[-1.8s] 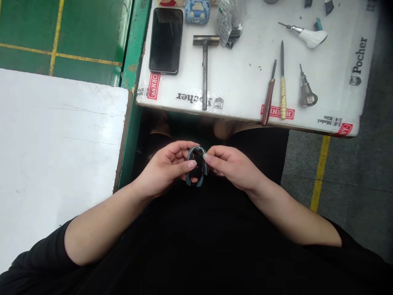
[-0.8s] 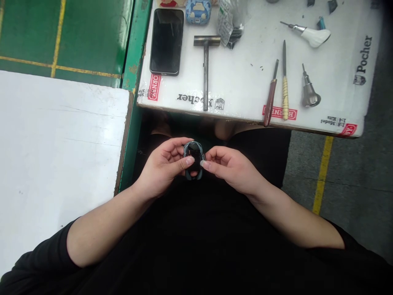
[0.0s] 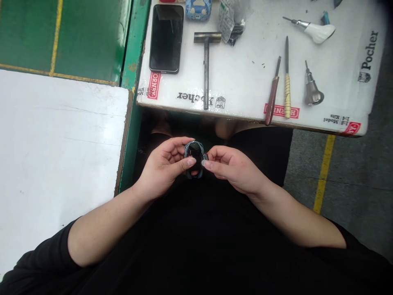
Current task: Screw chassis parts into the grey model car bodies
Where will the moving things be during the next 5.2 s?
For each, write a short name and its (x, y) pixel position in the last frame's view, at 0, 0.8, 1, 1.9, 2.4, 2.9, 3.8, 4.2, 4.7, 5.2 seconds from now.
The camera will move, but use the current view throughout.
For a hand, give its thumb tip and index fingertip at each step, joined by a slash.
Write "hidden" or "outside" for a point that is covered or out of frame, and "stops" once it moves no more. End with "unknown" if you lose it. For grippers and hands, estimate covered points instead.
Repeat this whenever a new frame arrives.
grey model car body: (194, 160) (194, 160) (194, 161) (194, 163) (195, 168) (196, 169) (207, 177) (216, 199) (210, 189) (200, 173)
left hand: (199, 160)/(194, 143) (198, 161)/(195, 143) (199, 160)/(195, 143) (193, 154)/(194, 142) (194, 158)/(198, 146) (197, 164)/(199, 147) (206, 180)/(194, 171) (218, 203)/(202, 194) (207, 182)/(199, 180) (188, 170)/(208, 156)
right hand: (200, 167)/(211, 166) (201, 167)/(210, 166) (201, 165)/(210, 166) (199, 159)/(205, 165) (203, 163)/(205, 164) (202, 160)/(205, 164) (194, 188)/(206, 162) (202, 202)/(219, 194) (205, 198)/(211, 180) (213, 177)/(190, 191)

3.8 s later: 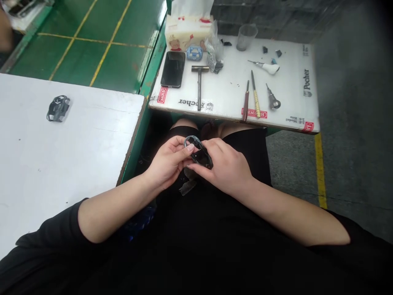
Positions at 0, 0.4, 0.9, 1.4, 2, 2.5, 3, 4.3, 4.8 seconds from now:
grey model car body: (198, 152) (206, 169) (202, 165) (192, 138) (197, 144) (195, 144) (188, 143) (187, 136) (188, 136)
metal-handled screwdriver: (272, 98) (272, 98) (272, 98) (272, 98) (272, 98) (272, 98) (272, 98) (227, 133) (218, 126)
left hand: (197, 146)/(189, 146) (204, 158)/(194, 162) (197, 149)/(193, 157) (183, 134)/(198, 132) (193, 142)/(203, 141) (190, 140)/(200, 136) (186, 137)/(195, 137) (182, 135)/(195, 133) (183, 135)/(194, 133)
right hand: (189, 165)/(199, 147) (195, 175)/(209, 171) (198, 177)/(203, 163) (199, 131)/(185, 155) (202, 145)/(204, 143) (202, 145)/(203, 141) (273, 101)/(277, 99) (225, 151)/(236, 127) (222, 143)/(230, 114)

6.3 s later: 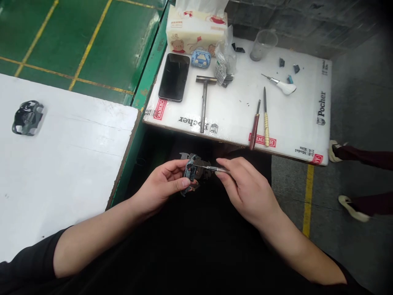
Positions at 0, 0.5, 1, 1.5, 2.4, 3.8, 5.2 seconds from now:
grey model car body: (190, 174) (194, 173) (194, 172) (193, 172) (194, 172) (192, 171) (235, 198)
metal-handled screwdriver: (216, 169) (218, 169) (214, 169) (210, 169) (210, 170) (238, 158) (293, 131)
left hand: (192, 180)/(194, 163) (195, 180)/(196, 166) (194, 180)/(195, 165) (194, 179)/(195, 164) (194, 181)/(194, 164) (192, 176)/(193, 161) (218, 197)/(224, 176)
right hand: (219, 173)/(215, 162) (218, 172)/(216, 161) (217, 173)/(212, 164) (219, 173)/(209, 166) (216, 174)/(208, 166) (244, 159)/(238, 153) (231, 193)/(225, 185)

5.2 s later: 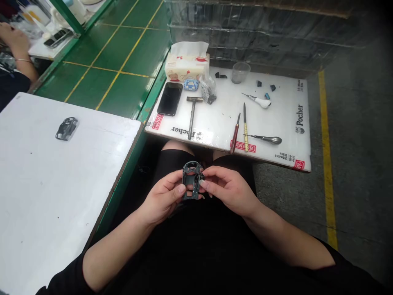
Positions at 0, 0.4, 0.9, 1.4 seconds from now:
grey model car body: (192, 179) (200, 152) (214, 118) (217, 110)
small dark model car part: (202, 175) (229, 161) (243, 146) (217, 159)
left hand: (188, 184)/(198, 171) (199, 149)/(200, 148) (209, 123)/(205, 114) (223, 163)/(219, 155)
right hand: (200, 183)/(199, 179) (225, 163)/(221, 166) (240, 146)/(233, 153) (221, 162)/(213, 162)

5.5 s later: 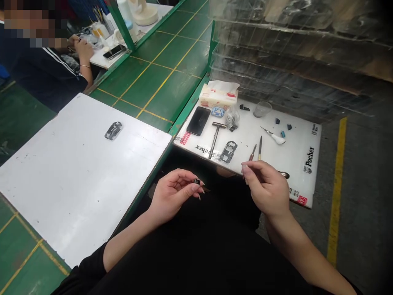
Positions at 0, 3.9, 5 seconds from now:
small metal hammer: (216, 136) (106, 236) (107, 263)
small dark model car part: (197, 182) (88, 290) (85, 292)
left hand: (200, 183)/(195, 181) (88, 294)/(87, 292) outside/(89, 294)
right hand: (243, 167)/(241, 167) (98, 264)/(109, 250) (101, 276)/(101, 269)

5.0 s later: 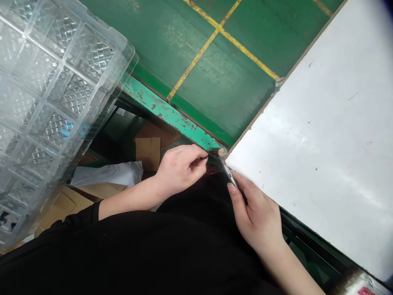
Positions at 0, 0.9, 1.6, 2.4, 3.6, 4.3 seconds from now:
small metal hammer: (228, 172) (232, 172) (231, 171) (231, 171) outside outside
small dark model car part: (208, 155) (208, 157) (207, 155) (207, 155) (350, 250) outside
left hand: (204, 159)/(205, 160) (204, 158)/(205, 160) (203, 158)/(204, 160) (203, 159)/(205, 160) (370, 268)/(335, 232) outside
right hand: (232, 187)/(228, 172) (234, 185)/(232, 172) (233, 187)/(232, 173) (234, 186)/(234, 178) outside outside

